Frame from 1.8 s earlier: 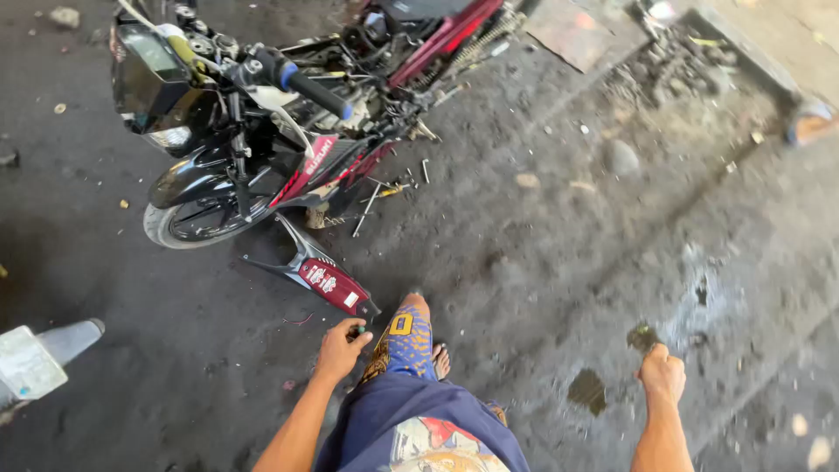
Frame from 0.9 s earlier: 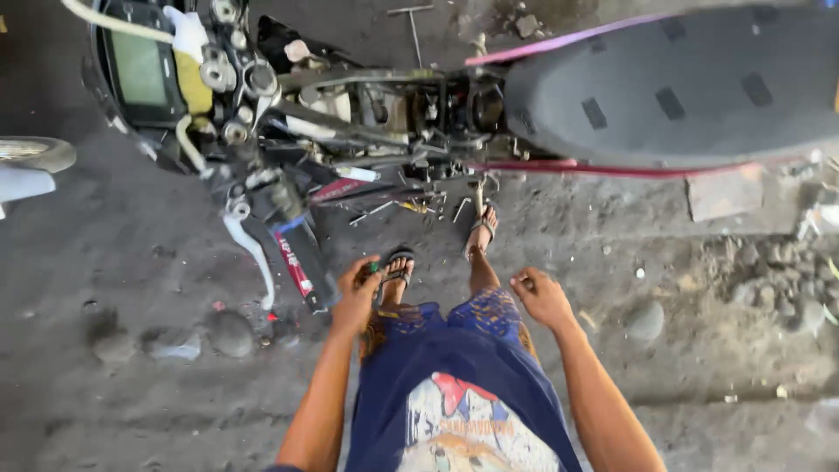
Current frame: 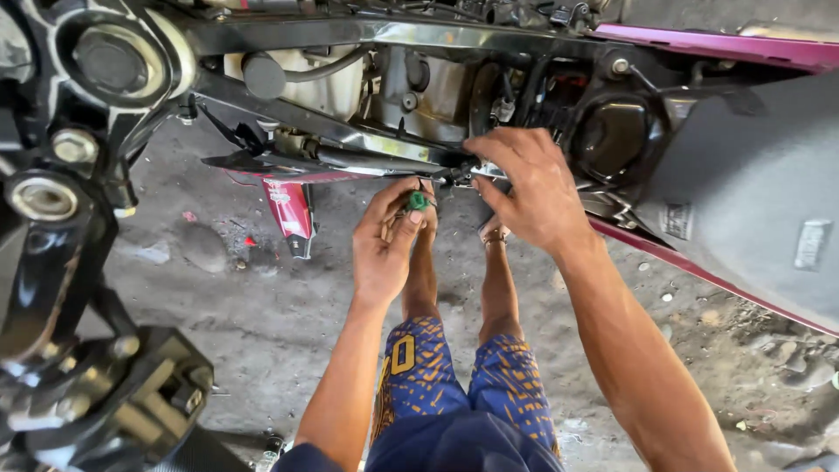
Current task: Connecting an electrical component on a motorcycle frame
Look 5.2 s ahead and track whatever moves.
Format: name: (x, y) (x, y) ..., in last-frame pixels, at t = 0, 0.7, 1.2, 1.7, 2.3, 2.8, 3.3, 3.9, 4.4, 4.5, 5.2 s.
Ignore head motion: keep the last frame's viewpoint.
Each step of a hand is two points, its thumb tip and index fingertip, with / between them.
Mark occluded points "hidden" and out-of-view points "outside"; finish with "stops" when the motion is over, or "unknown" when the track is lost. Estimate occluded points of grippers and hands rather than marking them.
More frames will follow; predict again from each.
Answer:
green fuel injector: (417, 201) (459, 209) (461, 194) (406, 212) (414, 201) (420, 194) (425, 189) (427, 191) (440, 188) (440, 187) (450, 193)
black hose connector: (469, 170) (505, 193) (512, 185) (463, 193) (459, 187) (461, 179) (456, 177) (454, 178) (453, 177) (452, 176) (453, 186)
left hand: (414, 210)/(410, 183) (454, 216)/(459, 195) (451, 203)/(453, 175) (404, 215)/(404, 199) (412, 208)/(416, 188) (417, 199)/(419, 179) (420, 191)/(416, 176) (421, 196)/(415, 182) (432, 190)/(424, 177) (432, 188)/(421, 175) (434, 193)/(433, 178)
right hand: (476, 181)/(469, 148) (508, 182)/(496, 165) (516, 172)/(509, 157) (473, 198)/(464, 168) (476, 190)/(468, 152) (489, 177)/(477, 145) (487, 170)/(479, 137) (475, 172)/(465, 146) (469, 178)/(463, 147) (467, 177)/(461, 149) (464, 177)/(453, 165)

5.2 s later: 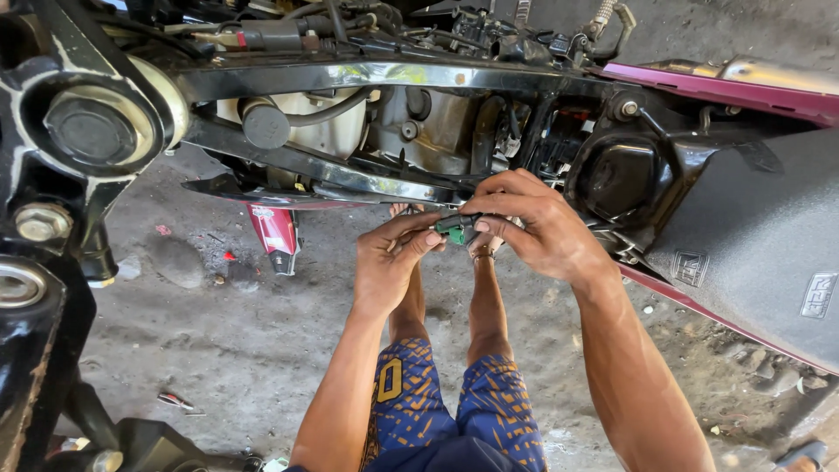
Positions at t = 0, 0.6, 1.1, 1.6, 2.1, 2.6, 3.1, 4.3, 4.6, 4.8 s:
green fuel injector: (454, 233) (454, 242) (456, 241) (460, 240) (463, 234) (467, 234) (468, 233) (472, 224) (473, 214) (475, 209)
black hose connector: (455, 223) (457, 232) (459, 231) (460, 229) (463, 226) (467, 223) (469, 218) (472, 205) (472, 203) (476, 196)
left hand: (437, 233)/(436, 217) (441, 238)/(452, 234) (446, 240)/(457, 237) (447, 240)/(458, 238) (441, 233)/(452, 240) (445, 231)/(455, 242) (451, 231)/(462, 237) (453, 229)/(457, 213) (449, 214)/(459, 208) (454, 211)/(459, 220)
right hand: (474, 224)/(462, 211) (473, 231)/(458, 220) (475, 227)/(459, 222) (473, 227)/(464, 220) (478, 223)/(467, 217) (481, 222)/(470, 216) (481, 217)/(471, 211) (490, 202)/(466, 200) (489, 206)/(472, 200) (491, 200)/(474, 192)

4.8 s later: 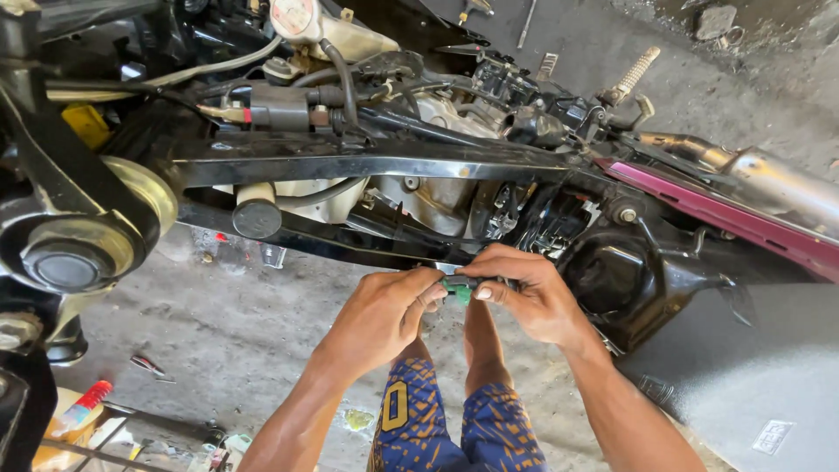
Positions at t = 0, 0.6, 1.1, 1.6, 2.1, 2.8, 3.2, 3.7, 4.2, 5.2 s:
green fuel injector: (458, 291) (456, 295) (456, 292) (457, 302) (483, 332) (465, 313) (450, 292) (451, 291) (492, 352) (481, 365)
black hose connector: (460, 282) (459, 281) (458, 279) (459, 290) (485, 319) (477, 307) (473, 288) (470, 284) (493, 342) (486, 347)
left hand: (437, 291)/(440, 298) (430, 294)/(442, 282) (433, 292)/(432, 298) (438, 299)/(453, 274) (428, 317)/(469, 309) (446, 322)/(459, 296) (434, 293)/(450, 276) (436, 298)/(444, 278) (455, 355)/(474, 329) (457, 379)/(470, 358)
right hand: (473, 291)/(459, 276) (475, 285)/(454, 272) (471, 286)/(454, 272) (472, 305)/(464, 276) (487, 350)/(485, 294) (497, 329)/(482, 291) (516, 316)/(511, 289) (526, 320)/(521, 297) (503, 372)/(506, 317) (482, 385)/(489, 329)

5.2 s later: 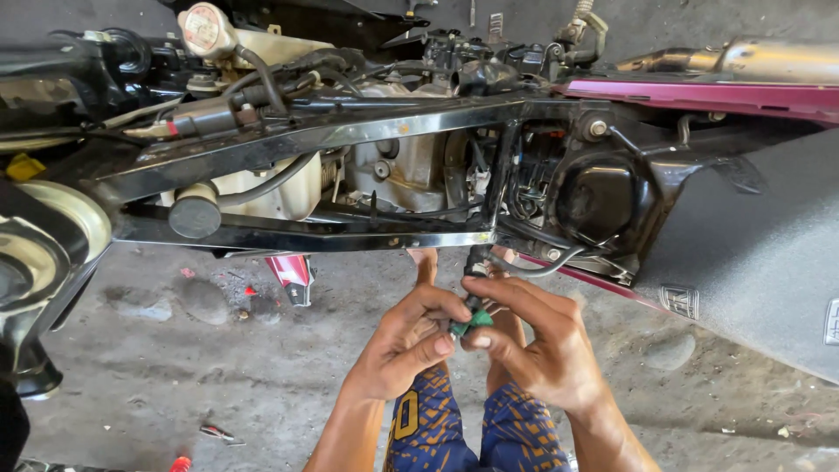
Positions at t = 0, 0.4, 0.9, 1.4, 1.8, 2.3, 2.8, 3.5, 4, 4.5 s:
green fuel injector: (472, 321) (444, 317) (446, 330) (436, 299) (436, 303) (432, 286) (437, 284) (446, 278) (434, 262) (457, 244)
black hose connector: (472, 302) (452, 297) (444, 317) (432, 284) (429, 289) (429, 273) (435, 273) (443, 264) (437, 250) (463, 230)
left hand: (450, 342)/(461, 318) (453, 335)/(444, 313) (452, 337)/(448, 307) (438, 303)/(439, 278) (422, 301)/(415, 289) (415, 281)/(411, 279) (419, 279)/(418, 275) (424, 272)/(426, 263) (406, 252)/(420, 240) (425, 233)/(446, 226)
right hand: (474, 339)/(471, 282) (463, 339)/(462, 291) (456, 314)/(458, 293) (447, 281)/(445, 272) (453, 286)/(441, 282) (447, 267)/(437, 264) (452, 265)/(442, 263) (459, 261)/(444, 257) (457, 255)/(449, 248) (483, 234)/(478, 232)

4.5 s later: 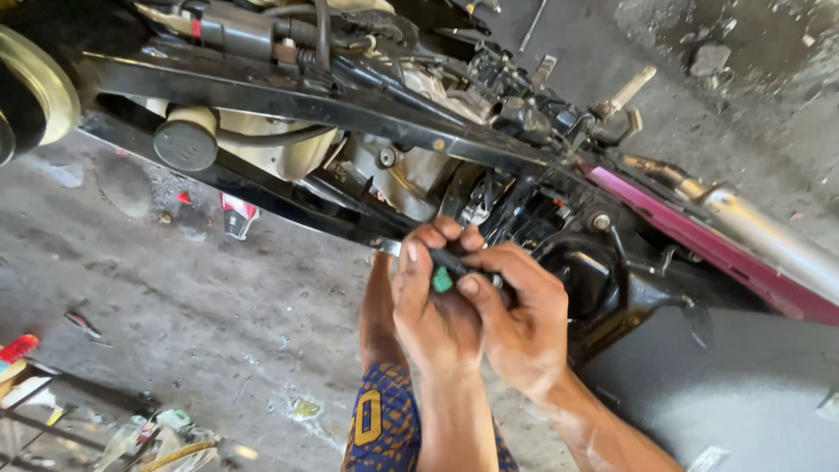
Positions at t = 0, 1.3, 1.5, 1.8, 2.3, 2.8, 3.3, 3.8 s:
green fuel injector: (439, 274) (425, 262) (426, 266) (431, 297) (423, 344) (426, 353) (422, 341) (418, 339)
black hose connector: (448, 261) (438, 256) (437, 261) (438, 290) (429, 326) (426, 337) (425, 323) (424, 325)
left hand: (414, 251)/(436, 251) (409, 282)/(419, 265) (401, 283)/(414, 261) (414, 304)/(410, 283) (418, 347)/(422, 316) (413, 358)/(408, 329) (444, 360)/(415, 309) (437, 360)/(408, 317)
right hand: (466, 274)/(462, 269) (452, 275)/(454, 259) (446, 283)/(451, 261) (459, 309)/(445, 268) (442, 347)/(445, 327) (445, 353)/(434, 325) (442, 344)/(432, 307) (441, 346)/(436, 310)

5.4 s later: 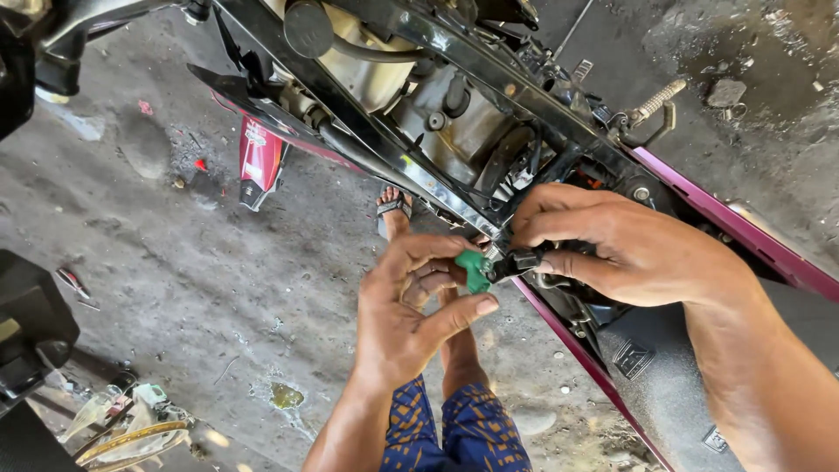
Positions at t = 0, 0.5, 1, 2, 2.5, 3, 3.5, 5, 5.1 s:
green fuel injector: (473, 269) (482, 264) (493, 262) (472, 250) (476, 247) (468, 232) (487, 251) (486, 234) (486, 233)
black hose connector: (515, 264) (514, 256) (516, 254) (492, 245) (496, 242) (496, 251) (500, 265) (499, 243) (500, 241)
left hand: (489, 306)/(457, 254) (492, 301)/(470, 245) (513, 294)/(485, 242) (483, 276)/(472, 228) (488, 269)/(477, 231) (457, 243)/(457, 222) (471, 273)/(484, 240) (473, 250)/(481, 224) (477, 249)/(482, 222)
right hand: (537, 261)/(518, 255) (530, 259)/(511, 252) (520, 278)/(510, 252) (521, 269)/(506, 240) (523, 254)/(510, 238) (524, 254)/(514, 243) (523, 278)/(511, 256) (522, 246)/(512, 236) (521, 250)/(512, 236)

